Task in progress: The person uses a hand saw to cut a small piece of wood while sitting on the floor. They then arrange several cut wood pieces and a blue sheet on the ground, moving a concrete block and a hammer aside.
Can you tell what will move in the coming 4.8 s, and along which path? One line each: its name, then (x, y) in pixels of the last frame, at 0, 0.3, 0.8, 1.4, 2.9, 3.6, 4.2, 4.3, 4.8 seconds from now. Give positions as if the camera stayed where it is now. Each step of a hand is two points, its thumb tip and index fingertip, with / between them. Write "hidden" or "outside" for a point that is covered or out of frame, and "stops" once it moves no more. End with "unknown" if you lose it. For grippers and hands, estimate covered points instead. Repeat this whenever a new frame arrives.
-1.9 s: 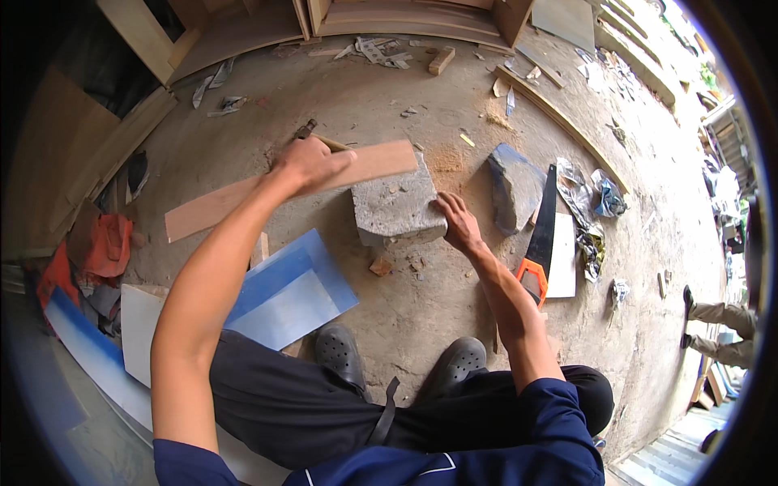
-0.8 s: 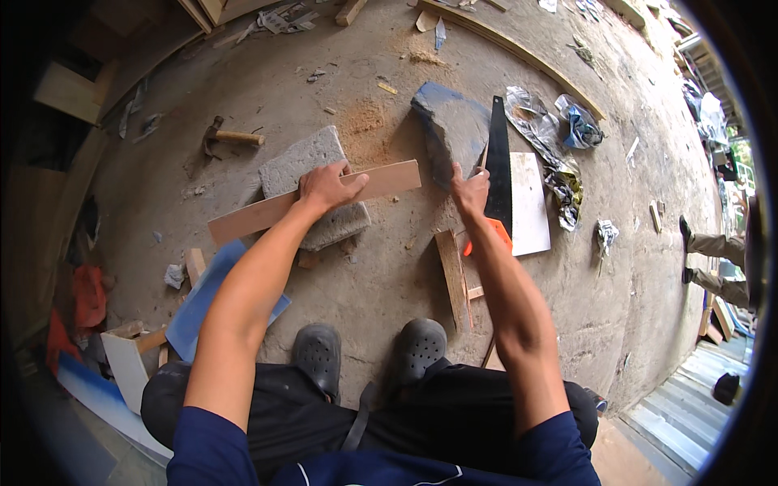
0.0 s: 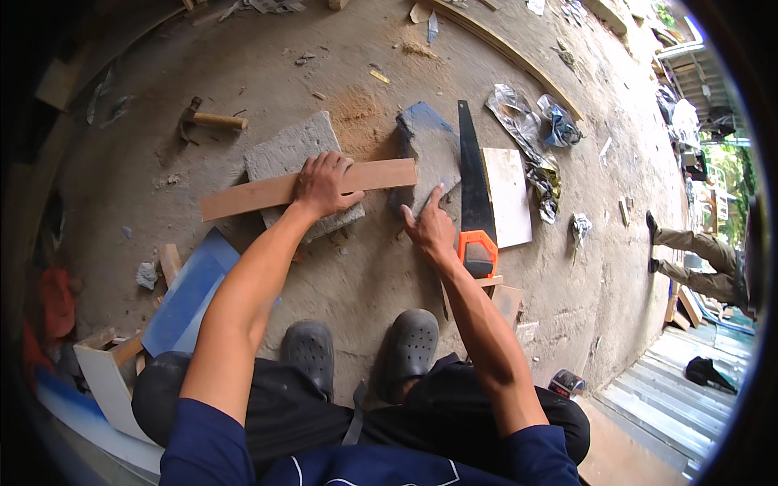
long thin wooden plank: (309, 186) (320, 188) (318, 192) (323, 195) (332, 196) (328, 191) (328, 189) (327, 188) (331, 193)
hand saw with orange handle: (474, 194) (474, 194) (474, 194) (477, 198) (412, 201) (411, 190) (423, 198) (421, 198) (415, 190)
left hand: (360, 193)/(350, 163) (371, 200)/(366, 168) (369, 212)/(361, 170) (373, 207)/(365, 173) (357, 189)/(354, 179) (353, 180)/(344, 173) (353, 180)/(342, 170) (351, 180)/(340, 170) (353, 183)/(345, 178)
right hand: (412, 209)/(451, 186) (464, 226)/(487, 221) (440, 270)/(460, 253) (473, 262)/(477, 252) (395, 259)/(408, 269) (386, 265)/(391, 266) (398, 281)/(402, 283) (396, 283)/(401, 284) (397, 265)/(400, 269)

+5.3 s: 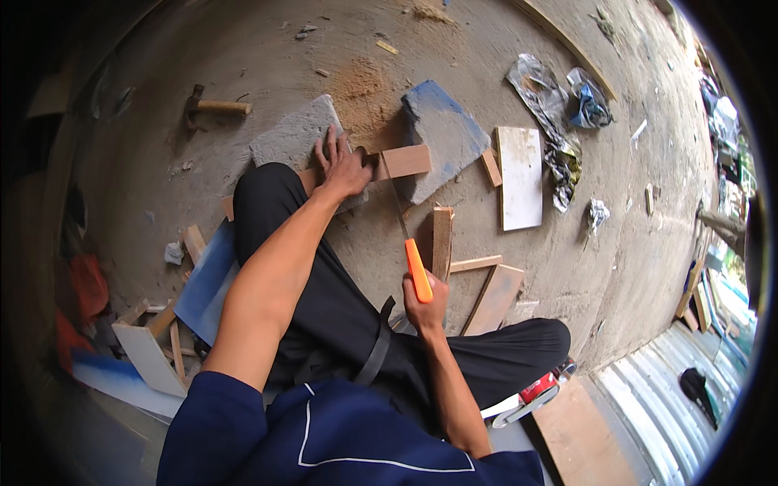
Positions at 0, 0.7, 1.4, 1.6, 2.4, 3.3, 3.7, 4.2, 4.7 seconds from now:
hand saw with orange handle: (405, 231) (400, 193) (404, 178) (407, 235) (410, 250) (404, 196) (406, 187) (403, 192) (409, 250)
right hand: (406, 271)/(408, 273) (401, 241)/(405, 249) (405, 224)/(411, 234) (411, 286)/(416, 291) (410, 290)/(415, 297) (405, 249)/(412, 260) (407, 237)/(414, 248) (403, 242)/(412, 252) (413, 306)/(419, 309)

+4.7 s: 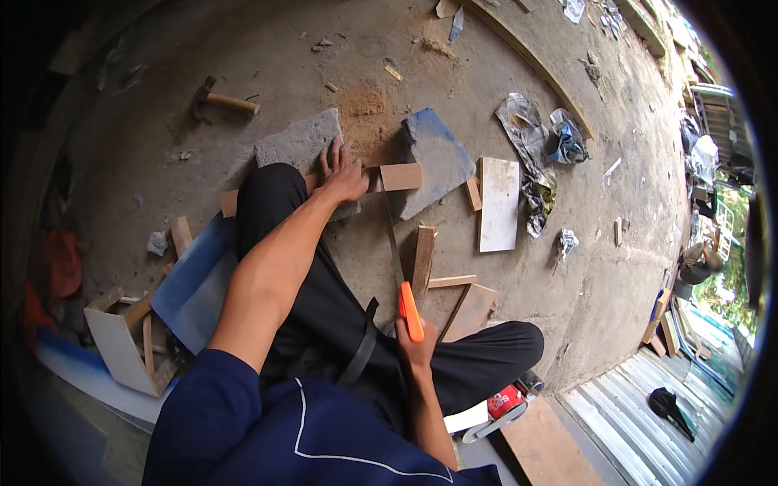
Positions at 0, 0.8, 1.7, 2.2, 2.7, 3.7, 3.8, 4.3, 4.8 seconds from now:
long thin wooden plank: (319, 186) (322, 188) (325, 180) (324, 180) (322, 184) (335, 174) stops
hand saw with orange handle: (397, 261) (402, 266) (411, 260) (397, 202) (399, 222) (392, 193) (391, 193) (397, 253) (394, 223)
left hand: (361, 179)/(356, 164) (368, 178)/(359, 167) (363, 188)/(352, 155) (356, 192)/(354, 155) (349, 194)/(349, 157) (347, 193)/(345, 156) (347, 191)/(344, 154) (349, 190)/(335, 153) (350, 192)/(343, 156)
right hand: (398, 313)/(403, 317) (401, 319)/(405, 326) (415, 315)/(420, 320) (398, 255)/(403, 261) (401, 277)/(409, 284) (385, 256)/(393, 260) (384, 254)/(391, 257) (387, 301)/(394, 303) (389, 281)/(396, 286)

